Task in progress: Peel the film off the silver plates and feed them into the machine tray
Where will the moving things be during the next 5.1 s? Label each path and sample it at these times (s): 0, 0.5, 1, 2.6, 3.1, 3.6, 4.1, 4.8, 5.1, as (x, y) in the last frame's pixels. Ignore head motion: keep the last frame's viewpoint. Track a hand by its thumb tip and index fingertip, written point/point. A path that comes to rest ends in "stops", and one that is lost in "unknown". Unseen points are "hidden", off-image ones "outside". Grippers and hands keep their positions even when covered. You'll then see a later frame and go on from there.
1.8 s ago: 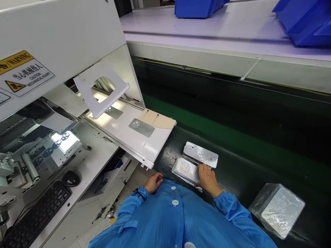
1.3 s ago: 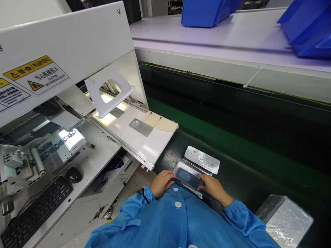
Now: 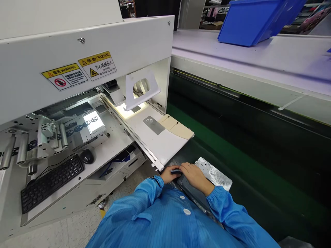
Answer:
silver phone back plate: (177, 172) (178, 172) (180, 168) (180, 166) (181, 169) (175, 170) (174, 170) (173, 178) (168, 184)
clear plastic film sleeve: (178, 172) (179, 172) (184, 167) (266, 212) outside outside outside hidden hidden
left hand: (181, 176)/(182, 169) (181, 175)/(181, 166) (180, 170)/(181, 169) (184, 170)/(181, 165) (189, 176)/(183, 172) (185, 177)/(178, 171) (185, 176)/(178, 170) (179, 179)/(179, 176) (175, 186)/(176, 183)
right hand: (183, 169)/(179, 170) (184, 167)/(181, 168) (182, 168)/(181, 162) (277, 198)/(272, 204) outside unknown

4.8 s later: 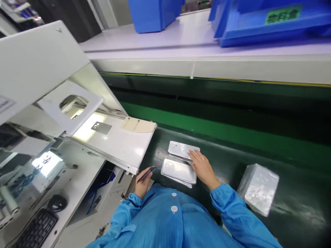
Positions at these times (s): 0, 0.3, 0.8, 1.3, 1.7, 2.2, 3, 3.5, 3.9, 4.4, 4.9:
silver phone back plate: (183, 149) (182, 149) (170, 151) (128, 136) (123, 136) (124, 135) (122, 135) (120, 134) stops
silver phone back plate: (146, 174) (141, 183) (128, 186) (117, 187) (114, 185) (113, 185) (115, 187) (119, 186) (146, 173) (184, 152) (182, 151)
left hand: (151, 172)/(153, 168) (146, 181)/(150, 177) (131, 184)/(138, 178) (120, 185)/(128, 178) (118, 182)/(125, 176) (118, 182)/(123, 176) (121, 184)/(126, 178) (123, 183)/(133, 178) (150, 179)/(153, 171) (171, 168)/(170, 146) (174, 158)/(178, 146)
right hand: (193, 162)/(188, 155) (186, 156)/(182, 152) (172, 146)/(171, 143) (131, 142)/(128, 139) (124, 151)/(125, 144) (124, 148)/(125, 141) (124, 147)/(125, 140) (119, 154)/(121, 150) (143, 171)/(139, 174) (193, 147)/(193, 146) (188, 161)/(186, 150)

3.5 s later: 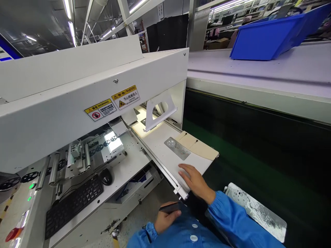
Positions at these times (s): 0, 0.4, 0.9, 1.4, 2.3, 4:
silver phone back plate: (172, 207) (213, 217) (269, 220) (257, 212) (257, 213) (252, 210)
left hand: (182, 210)/(185, 207) (209, 225)/(211, 215) (235, 227)/(240, 195) (235, 212)/(246, 199) (247, 198)/(250, 198) (240, 195)/(250, 185)
right hand: (180, 171)/(178, 167) (218, 217)/(207, 213) (290, 223)/(280, 218) (261, 233)/(259, 214) (275, 228)/(261, 213) unknown

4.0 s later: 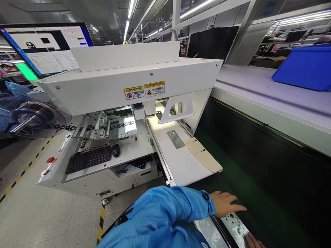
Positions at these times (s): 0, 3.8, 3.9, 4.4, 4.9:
silver phone back plate: (237, 229) (186, 149) stops

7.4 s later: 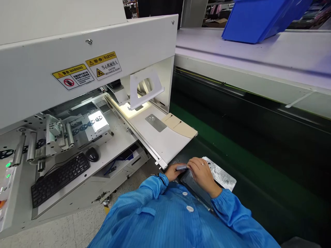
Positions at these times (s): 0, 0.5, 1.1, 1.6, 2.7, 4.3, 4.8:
clear plastic film sleeve: (182, 167) (182, 169) (181, 166) (184, 164) (194, 165) hidden outside
left hand: (186, 171)/(188, 167) (186, 173)/(188, 165) (187, 174)/(186, 164) (188, 172)/(186, 165) (187, 172)/(186, 162) (186, 172)/(181, 166) (185, 172)/(179, 166)
right hand: (189, 166)/(186, 166) (187, 166)/(185, 167) (188, 168)/(183, 167) (190, 163)/(185, 163) (197, 161)/(191, 161) unknown

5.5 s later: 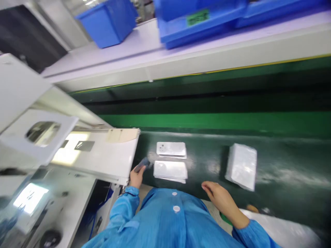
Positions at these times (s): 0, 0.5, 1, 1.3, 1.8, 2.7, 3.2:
silver phone back plate: (142, 165) (136, 179) (109, 170) (107, 176) (112, 152) (102, 148) (100, 148)
silver phone back plate: hidden hidden hidden (107, 182) (94, 190) stops
left hand: (145, 165)/(146, 165) (143, 186)/(141, 184) (105, 190)/(111, 166) (98, 179)/(107, 170) (86, 189)/(98, 180) (81, 191)/(94, 181) (84, 191)/(95, 182)
right hand: (203, 185)/(201, 188) (140, 181)/(136, 180) (118, 177)/(123, 166) (111, 178)/(120, 162) (111, 152)/(120, 148) (107, 163)/(106, 153) (105, 162)/(105, 152)

